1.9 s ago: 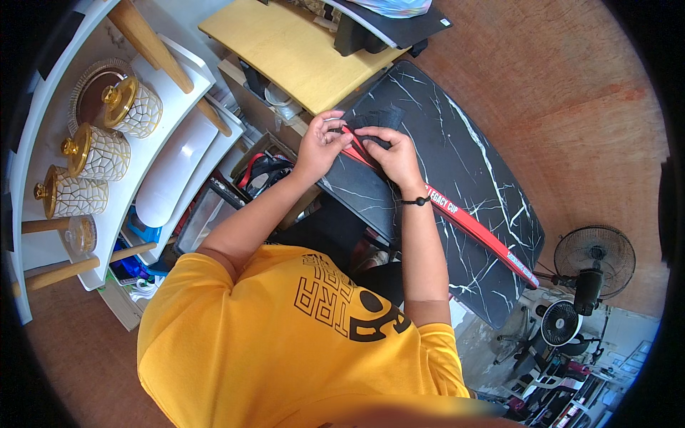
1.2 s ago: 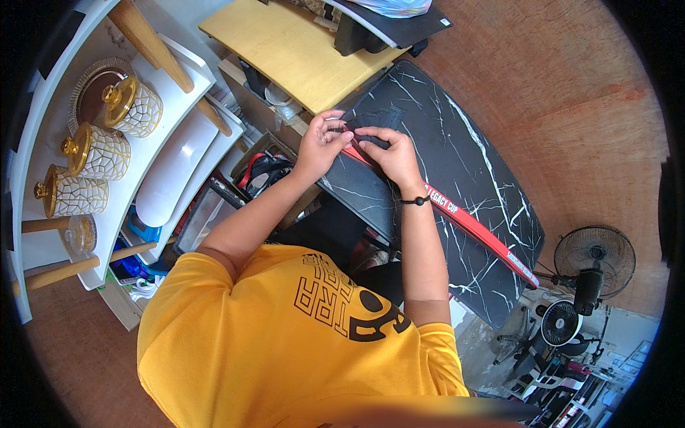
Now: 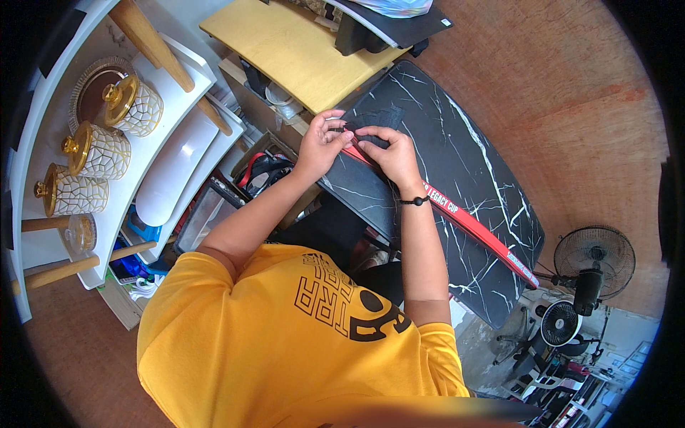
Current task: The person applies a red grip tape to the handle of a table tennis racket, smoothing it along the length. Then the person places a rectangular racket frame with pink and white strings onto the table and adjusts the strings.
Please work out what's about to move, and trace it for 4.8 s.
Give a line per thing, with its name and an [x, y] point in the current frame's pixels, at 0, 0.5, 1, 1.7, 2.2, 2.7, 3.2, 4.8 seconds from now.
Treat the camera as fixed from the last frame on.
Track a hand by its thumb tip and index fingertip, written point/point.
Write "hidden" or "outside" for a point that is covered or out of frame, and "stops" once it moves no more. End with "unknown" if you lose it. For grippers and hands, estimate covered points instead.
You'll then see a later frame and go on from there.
left hand: [349, 133]/[340, 112] [349, 134]/[341, 112] [347, 134]/[341, 112] [347, 134]/[341, 112] [346, 134]/[341, 112] [347, 134]/[341, 112] [346, 134]/[342, 111] [334, 149]/[342, 127]

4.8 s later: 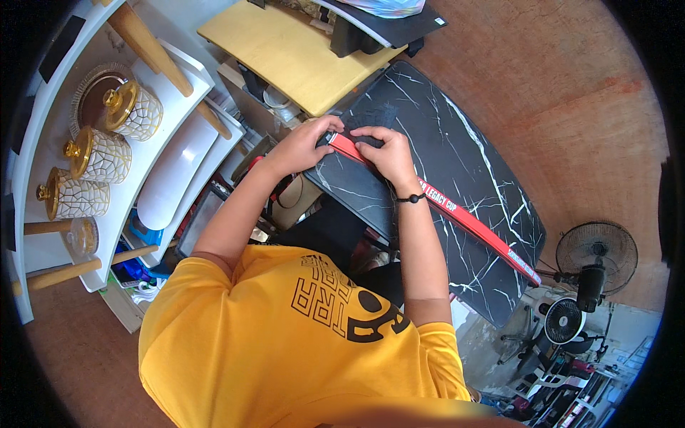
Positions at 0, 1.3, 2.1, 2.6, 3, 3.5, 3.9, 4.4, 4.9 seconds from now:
left hand: [332, 146]/[340, 124] [334, 146]/[349, 131] [340, 142]/[345, 130] [346, 138]/[347, 125] stops
right hand: [360, 144]/[357, 131] [360, 143]/[357, 108] [364, 139]/[357, 133] stops

